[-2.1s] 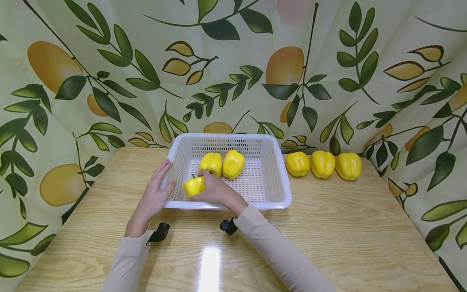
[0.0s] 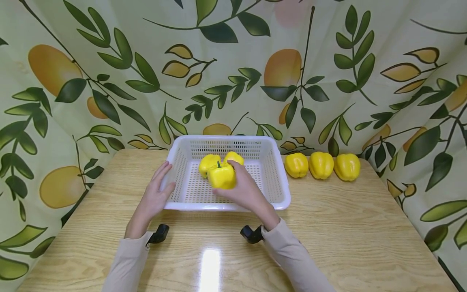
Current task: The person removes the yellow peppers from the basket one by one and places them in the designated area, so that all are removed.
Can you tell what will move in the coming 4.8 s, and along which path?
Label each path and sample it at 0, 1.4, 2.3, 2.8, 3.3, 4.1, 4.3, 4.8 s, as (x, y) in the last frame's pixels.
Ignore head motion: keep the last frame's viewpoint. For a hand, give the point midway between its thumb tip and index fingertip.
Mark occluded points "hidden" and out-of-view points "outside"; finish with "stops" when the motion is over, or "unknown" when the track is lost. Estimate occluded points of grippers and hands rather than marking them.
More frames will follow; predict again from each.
yellow bell pepper: (221, 176) (262, 172) (288, 173) (300, 172) (309, 176) (305, 189) stops
right hand: (222, 176) (262, 171) (289, 170) (302, 168) (311, 171) (306, 184) (306, 186) (310, 185)

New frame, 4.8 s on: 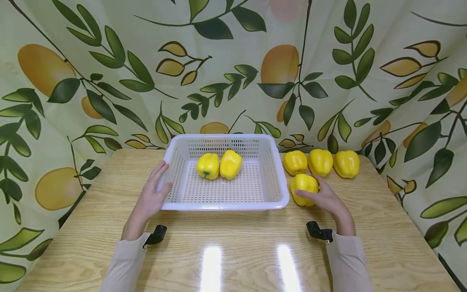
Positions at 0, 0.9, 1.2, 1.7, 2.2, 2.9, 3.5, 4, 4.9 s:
right hand: (309, 183) (312, 177) (312, 171) (297, 170) (281, 173) (254, 175) (244, 165) (239, 154) (237, 149)

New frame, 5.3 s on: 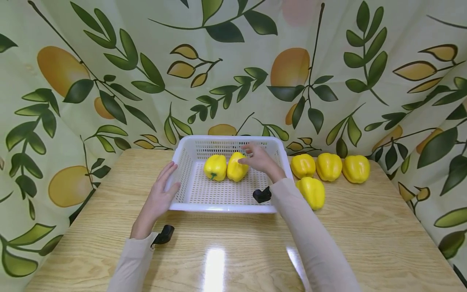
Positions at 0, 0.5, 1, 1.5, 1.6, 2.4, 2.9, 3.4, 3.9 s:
yellow bell pepper: (237, 167) (237, 167) (236, 170) (241, 164) (241, 164) (238, 163) (238, 160) (242, 156) (250, 154)
right hand: (242, 155) (241, 160) (240, 165) (244, 160) (243, 161) (242, 161) (242, 157) (246, 153) (254, 151)

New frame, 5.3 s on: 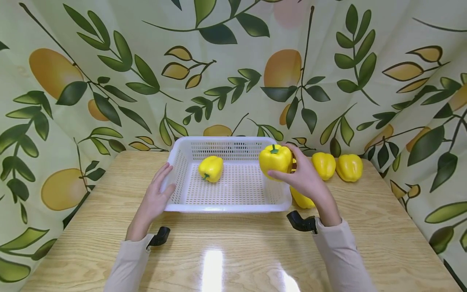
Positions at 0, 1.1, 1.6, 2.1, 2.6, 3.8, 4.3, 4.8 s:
yellow bell pepper: (276, 161) (302, 172) (317, 171) (331, 172) (336, 175) (336, 190) stops
right hand: (279, 158) (309, 168) (325, 166) (340, 168) (345, 170) (344, 184) (342, 184) (340, 184)

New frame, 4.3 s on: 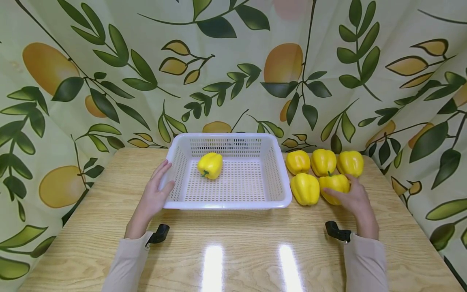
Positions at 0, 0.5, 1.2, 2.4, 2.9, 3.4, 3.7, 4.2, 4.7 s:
right hand: (343, 182) (341, 182) (342, 184) (346, 185) (345, 184) (346, 182) (346, 178) (347, 174) (341, 170)

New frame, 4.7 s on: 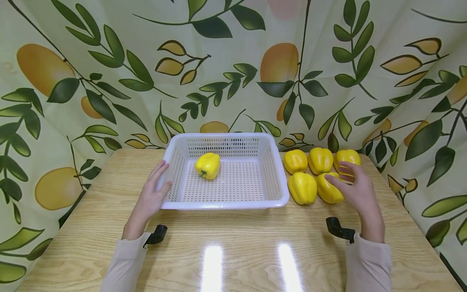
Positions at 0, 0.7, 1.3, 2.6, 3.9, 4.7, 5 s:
right hand: (337, 169) (322, 168) (311, 168) (260, 165) (236, 147) (219, 154) (217, 158)

